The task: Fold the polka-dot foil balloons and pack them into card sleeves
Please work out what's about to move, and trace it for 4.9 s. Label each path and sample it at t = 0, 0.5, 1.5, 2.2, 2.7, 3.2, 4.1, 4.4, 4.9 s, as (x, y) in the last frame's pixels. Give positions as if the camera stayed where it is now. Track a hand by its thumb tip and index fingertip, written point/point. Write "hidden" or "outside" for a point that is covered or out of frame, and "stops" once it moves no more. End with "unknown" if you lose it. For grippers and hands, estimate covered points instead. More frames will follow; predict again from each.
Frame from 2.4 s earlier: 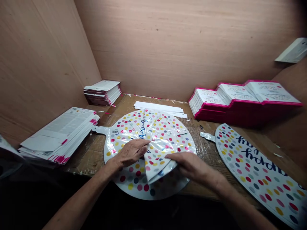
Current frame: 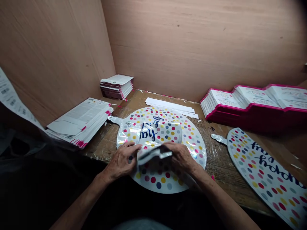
polka-dot foil balloon: (156, 146) (156, 134) (155, 134) (142, 158) (156, 163) (169, 168) (147, 150) (150, 149) (156, 159)
white printed card sleeve: (79, 117) (79, 117) (79, 117) (79, 117) (82, 118) (129, 133) (132, 127) (137, 121) (142, 124)
left hand: (135, 158)/(142, 149) (139, 138)/(136, 137) (146, 136)/(143, 132) (138, 134)/(137, 132) (84, 130)/(83, 132) (146, 132)/(140, 135) (132, 142)/(132, 147) (144, 143)/(133, 133) (130, 138)/(153, 138)
right hand: (164, 152)/(161, 151) (147, 143)/(143, 133) unknown

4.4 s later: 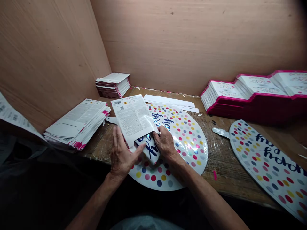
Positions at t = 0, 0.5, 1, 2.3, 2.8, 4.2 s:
polka-dot foil balloon: (149, 147) (154, 157) hidden hidden hidden hidden
white printed card sleeve: (134, 119) (137, 123) (151, 135) (172, 153) (172, 153) (155, 132)
left hand: (142, 142)/(130, 132) (124, 137)/(151, 136) (142, 137)/(165, 137) (174, 152)/(175, 145) (174, 196)/(172, 176) (155, 150)/(153, 147)
right hand: (153, 130)/(154, 132) (161, 167)/(150, 156) (147, 153)/(147, 144) (179, 190)/(187, 187) (185, 187)/(181, 179) (156, 155)/(159, 155)

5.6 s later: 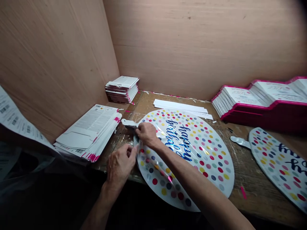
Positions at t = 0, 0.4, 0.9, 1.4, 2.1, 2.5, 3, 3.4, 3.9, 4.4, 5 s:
polka-dot foil balloon: (180, 150) (174, 152) (201, 157) (276, 167) (204, 124) (196, 129) (192, 126) (206, 142) (195, 179) (192, 170) (175, 137)
left hand: (136, 146)/(132, 152) (141, 134)/(139, 130) (173, 165)/(164, 172) (205, 169)/(195, 197) (170, 132)/(168, 137) (167, 130)/(163, 123) (177, 135)/(168, 125) (184, 137)/(172, 134) (162, 160)/(154, 154) (160, 146)/(159, 141) (157, 147)/(152, 141)
right hand: (136, 131)/(137, 133) (159, 130)/(159, 135) (193, 139)/(194, 133) (214, 189)/(226, 165) (213, 113)/(210, 115) (209, 126)/(209, 130) (197, 134)/(190, 131) (211, 153)/(206, 143) (192, 190)/(181, 169) (193, 172)/(181, 162) (173, 134)/(178, 138)

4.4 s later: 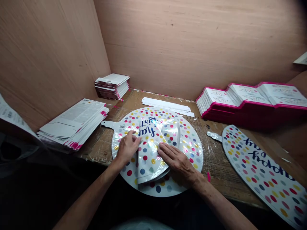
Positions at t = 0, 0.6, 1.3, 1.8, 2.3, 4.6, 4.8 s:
polka-dot foil balloon: (154, 150) (151, 129) (147, 133) (147, 141) (149, 129) (180, 170) (160, 162)
white printed card sleeve: (72, 119) (72, 119) (72, 119) (72, 119) (72, 119) (139, 137) (140, 134)
left hand: (141, 138)/(141, 133) (138, 138)/(135, 133) (140, 138)/(139, 131) (133, 143)/(144, 139) (140, 126)/(138, 125) (141, 141)/(138, 140) (135, 144)/(134, 143)
right hand: (167, 160)/(157, 151) (155, 128)/(160, 132) (154, 133)/(156, 127) (157, 152)/(150, 149) (158, 125)/(161, 129) (178, 155)/(179, 160) (157, 148)/(160, 153)

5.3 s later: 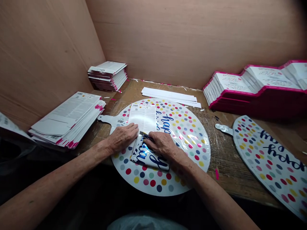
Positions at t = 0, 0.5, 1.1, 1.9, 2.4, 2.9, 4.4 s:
polka-dot foil balloon: (150, 153) (152, 155) (152, 153) (167, 144) (170, 156) hidden hidden
white printed card sleeve: (142, 119) (144, 121) (147, 119) (157, 109) (155, 114) (163, 132) (176, 151)
left hand: (136, 134)/(135, 135) (137, 134)/(136, 132) (134, 131)/(134, 134) (157, 135)/(152, 123) (153, 139)/(157, 130) (150, 135)/(172, 132) (173, 150)/(172, 141)
right hand: (146, 140)/(151, 142) (146, 143)/(151, 144) (147, 143)/(151, 142) (172, 126)/(172, 131) (177, 168)/(169, 156) unknown

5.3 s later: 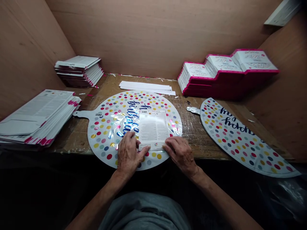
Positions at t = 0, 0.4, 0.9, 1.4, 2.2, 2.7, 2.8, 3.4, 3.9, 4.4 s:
white printed card sleeve: (153, 131) (169, 137) (131, 119) (88, 79) (77, 61) stops
left hand: (147, 146)/(141, 145) (149, 148)/(139, 142) (128, 130)/(127, 128) (73, 87)/(76, 93) (94, 137)/(95, 142) (100, 126)/(97, 136) (96, 125)/(93, 133) (93, 113)/(97, 119) (98, 111)/(97, 109) (128, 203)/(122, 203)
right hand: (165, 145)/(166, 143) (175, 159)/(167, 152) (131, 136)/(134, 135) (105, 150)/(101, 149) (85, 124)/(85, 124) (100, 112)/(100, 115) (100, 114)/(99, 116) (97, 114)/(97, 118) (131, 108)/(133, 109) unknown

